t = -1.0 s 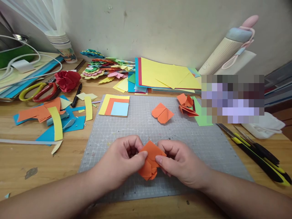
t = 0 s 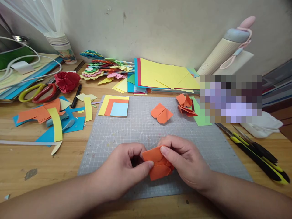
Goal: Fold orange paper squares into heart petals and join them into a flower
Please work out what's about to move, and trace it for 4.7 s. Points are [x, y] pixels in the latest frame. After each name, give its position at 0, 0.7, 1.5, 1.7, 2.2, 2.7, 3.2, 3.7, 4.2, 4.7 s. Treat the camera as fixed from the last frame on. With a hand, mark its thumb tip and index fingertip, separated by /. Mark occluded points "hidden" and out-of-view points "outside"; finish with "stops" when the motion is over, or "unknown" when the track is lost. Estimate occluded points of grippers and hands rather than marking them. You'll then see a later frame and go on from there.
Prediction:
orange folded paper heart: [158, 163] [153, 151] [158, 184] [158, 185] [161, 185] [157, 171] [157, 174] [159, 170] [159, 171] [160, 166]
left hand: [154, 163]/[147, 173] [153, 154]/[146, 162] [152, 161]/[141, 173] [153, 164]/[140, 177] [154, 162]/[143, 177] [148, 160]/[143, 167] [147, 163]/[141, 170] [147, 161]/[139, 168] [148, 162]/[142, 169] [145, 162]/[139, 169]
right hand: [160, 146]/[165, 159] [153, 147]/[151, 152] [155, 177]/[165, 181] [153, 178]/[166, 181] [156, 179]/[168, 183] [153, 164]/[171, 173] [152, 165]/[166, 178] [156, 161]/[167, 176] [157, 161]/[169, 179] [160, 156]/[172, 176]

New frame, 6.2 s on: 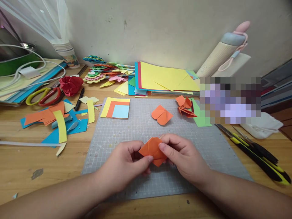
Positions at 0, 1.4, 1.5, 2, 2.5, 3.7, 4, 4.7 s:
orange folded paper heart: [154, 151] [160, 116] [161, 115] [149, 129] [150, 141] [148, 128] stops
orange folded paper heart: [162, 116] [160, 123] [160, 122] [151, 142] [146, 150] [164, 128] stops
left hand: [155, 157]/[151, 163] [150, 154]/[150, 151] [150, 145]/[147, 142] [142, 121]/[139, 122] [142, 132]/[144, 127] [81, 113]/[84, 110] [73, 124]/[73, 124] [84, 129]/[84, 123]
right hand: [158, 144]/[160, 153] [163, 114]/[166, 120] [165, 114]/[165, 120] [154, 131]/[151, 136] [155, 139]/[152, 141] [168, 121]/[171, 117] [171, 117]/[171, 113] [170, 119]/[167, 117]

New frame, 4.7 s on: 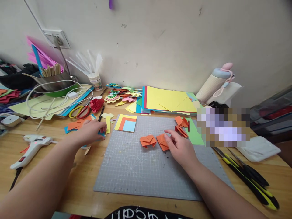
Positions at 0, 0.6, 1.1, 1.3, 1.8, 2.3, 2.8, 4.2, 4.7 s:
short yellow paper strip: [108, 125] [108, 125] [108, 125] [108, 125] [108, 126] [151, 145] [156, 162] [154, 156] [156, 156]
blue paper scrap: [99, 134] [93, 135] [89, 125] [89, 125] [91, 132] stops
left hand: [104, 137]/[104, 132] [101, 133]/[104, 129] [89, 116]/[90, 115] [89, 115]/[88, 114] [108, 119]/[106, 119] [146, 156]/[149, 158] [149, 154]/[148, 148] [153, 155]/[149, 157] [155, 157]/[150, 160]
right hand: [166, 136]/[165, 133] [167, 136]/[164, 134] [167, 135]/[164, 135] [167, 135]/[164, 134] [167, 135]/[164, 135] [162, 144]/[150, 144] [151, 153]/[145, 156] [155, 153]/[159, 157] [152, 156]/[154, 157]

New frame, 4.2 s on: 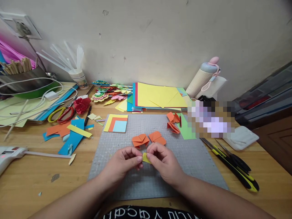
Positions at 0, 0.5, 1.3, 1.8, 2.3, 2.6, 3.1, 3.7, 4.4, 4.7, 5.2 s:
short yellow paper strip: [146, 158] [149, 159] [148, 159] [146, 157] [146, 159] [141, 171] [145, 168] [146, 182] [143, 172] [144, 181] [149, 176]
left hand: [145, 157]/[141, 160] [147, 160]/[142, 163] [146, 159]/[142, 163] [141, 157]/[139, 162] [140, 162]/[138, 168] [142, 173]/[139, 177] [142, 172]/[136, 180] [142, 176]/[140, 187] [140, 163]/[140, 173] [141, 170]/[140, 177] [136, 164]/[134, 169]
right hand: [148, 155]/[152, 159] [145, 159]/[147, 159] [144, 157]/[147, 163] [144, 158]/[149, 162] [152, 151]/[153, 160] [146, 168]/[148, 174] [150, 171]/[151, 175] [152, 179]/[154, 179] [147, 167]/[146, 168] [146, 173]/[152, 178] [153, 169]/[159, 177]

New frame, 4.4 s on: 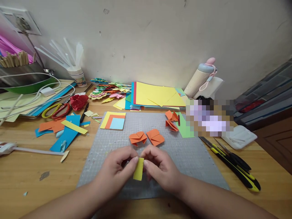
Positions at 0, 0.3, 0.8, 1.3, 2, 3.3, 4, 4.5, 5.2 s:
short yellow paper strip: [139, 168] [140, 179] [146, 173] [141, 177] [136, 156] [139, 165] [138, 164] [138, 142] [140, 151]
left hand: [137, 158]/[135, 169] [137, 167]/[136, 174] [132, 161]/[130, 166] [136, 169]/[133, 178] [133, 148]/[134, 155] [138, 162]/[136, 165] [141, 159]/[138, 169] [126, 139]/[124, 148] [137, 149]/[132, 154]
right hand: [143, 163]/[143, 164] [143, 170]/[149, 175] [149, 166]/[156, 174] [145, 169]/[149, 174] [137, 163]/[139, 168] [142, 165]/[146, 173] [141, 162]/[145, 170] [151, 142]/[155, 151] [149, 148]/[146, 157]

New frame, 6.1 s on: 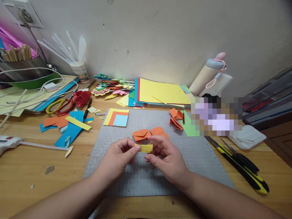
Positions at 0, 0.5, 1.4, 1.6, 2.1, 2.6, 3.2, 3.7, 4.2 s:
short yellow paper strip: [145, 148] [145, 150] [145, 148] [146, 149] [146, 147] [148, 150] [149, 159] [148, 154] [146, 156]
left hand: [143, 146]/[135, 153] [144, 149]/[136, 154] [145, 149]/[140, 155] [145, 151]/[140, 157] [145, 150]/[139, 155] [145, 151]/[141, 158] [141, 158]/[147, 165] [148, 155]/[142, 159] [147, 154]/[138, 158]
right hand: [146, 157]/[147, 140] [146, 155]/[145, 146] [148, 147]/[147, 146] [149, 148]/[148, 150] [148, 146]/[150, 149] [150, 146]/[152, 150] [148, 151]/[149, 155] [150, 150]/[151, 154] [150, 154]/[149, 157]

